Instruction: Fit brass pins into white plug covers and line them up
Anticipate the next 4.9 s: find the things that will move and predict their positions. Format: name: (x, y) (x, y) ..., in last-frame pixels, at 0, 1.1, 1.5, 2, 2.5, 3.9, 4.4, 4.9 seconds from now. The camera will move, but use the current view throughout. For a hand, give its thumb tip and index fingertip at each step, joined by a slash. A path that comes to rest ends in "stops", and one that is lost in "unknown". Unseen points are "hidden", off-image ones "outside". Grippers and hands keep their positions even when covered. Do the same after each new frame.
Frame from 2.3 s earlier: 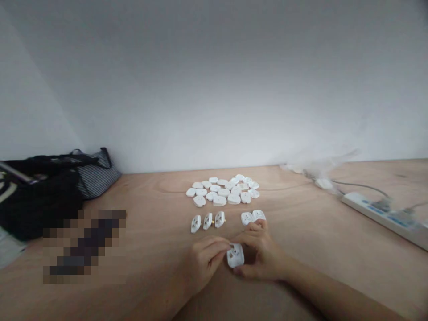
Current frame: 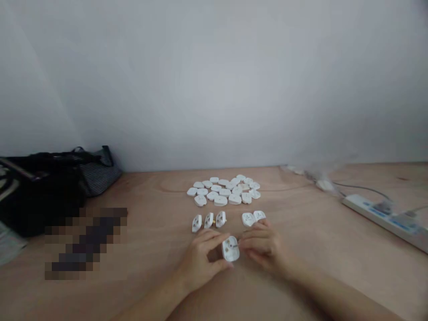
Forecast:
white plug cover: (231, 249) (233, 250) (237, 228) (230, 219) stops
white plug cover: (249, 218) (249, 218) (249, 218) (249, 218) (246, 235) (237, 251) stops
brass pin: (235, 246) (236, 249) (240, 228) hidden hidden hidden hidden hidden
left hand: (232, 265)/(232, 235) (234, 267)/(233, 235) (230, 262)/(230, 236) (229, 263)/(238, 244) (228, 262)/(234, 255) (229, 252)/(235, 252) (235, 269)/(236, 239) (233, 263)/(234, 241)
right hand: (245, 249)/(237, 252) (235, 275)/(230, 239) (238, 241)/(238, 226) (233, 226)/(233, 209) (243, 243)/(244, 230) (239, 269)/(234, 247) (239, 270)/(233, 248) (236, 276)/(230, 243)

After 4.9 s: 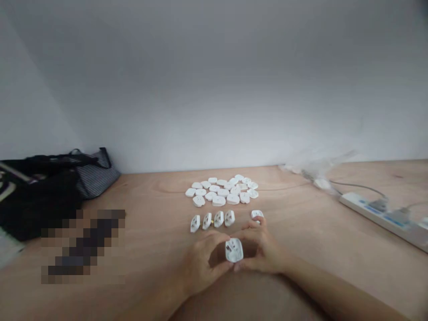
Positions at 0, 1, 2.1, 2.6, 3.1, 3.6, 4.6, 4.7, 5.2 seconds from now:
white plug cover: (234, 251) (244, 233) (236, 250) (235, 253) (233, 249) (232, 252) (229, 251) stops
brass pin: (229, 250) (241, 233) (232, 251) (231, 254) (229, 250) (228, 253) stops
left hand: (232, 262)/(232, 241) (231, 252)/(237, 240) (224, 244)/(230, 246) (229, 246)/(232, 247) (233, 259)/(231, 234) (235, 269)/(234, 242) (228, 265)/(230, 241) stops
right hand: (235, 275)/(229, 243) (244, 247)/(244, 228) (238, 272)/(231, 244) (235, 276)/(229, 246) (233, 273)/(229, 240) (238, 279)/(235, 239) (245, 240)/(239, 239) (242, 242)/(238, 244) (236, 250)/(236, 252)

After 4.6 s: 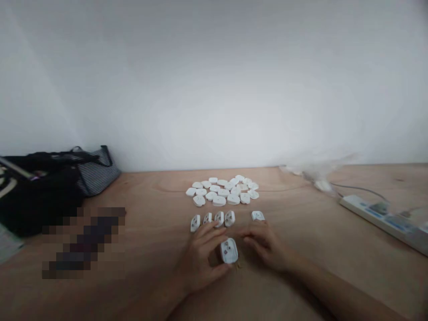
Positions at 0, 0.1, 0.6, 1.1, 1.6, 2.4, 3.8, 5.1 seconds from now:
white plug cover: (229, 251) (229, 251) (229, 250) (230, 249) (242, 231) (241, 217) stops
white plug cover: (257, 216) (257, 216) (257, 216) (257, 216) (257, 216) (258, 218) (237, 249) (231, 249)
brass pin: (225, 252) (225, 252) (225, 252) (227, 251) (238, 232) hidden hidden hidden
brass pin: (227, 244) (227, 243) (227, 244) (227, 243) (240, 226) hidden hidden hidden
brass pin: hidden hidden (234, 249) (234, 248) (244, 231) hidden hidden hidden
left hand: (228, 264)/(231, 240) (228, 264)/(231, 240) (230, 264)/(230, 240) (232, 264)/(231, 238) (235, 272)/(233, 239) (228, 259)/(244, 257) (226, 248)/(235, 249) (231, 263)/(230, 230)
right hand: (246, 240)/(239, 239) (243, 242)/(238, 244) (236, 249)/(236, 252) (234, 275)/(229, 231) (242, 241)/(241, 224) (256, 224)/(253, 209) (235, 270)/(235, 244) (236, 276)/(236, 239)

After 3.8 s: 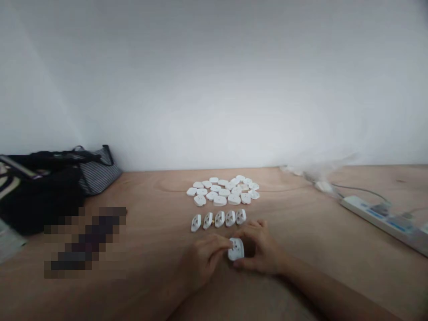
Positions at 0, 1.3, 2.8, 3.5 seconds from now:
left hand: (226, 248)/(234, 249) (231, 263)/(230, 231) (231, 261)/(227, 229) (231, 258)/(227, 231)
right hand: (234, 270)/(235, 244) (236, 276)/(236, 240) (240, 239)/(236, 242) (238, 242)/(233, 241)

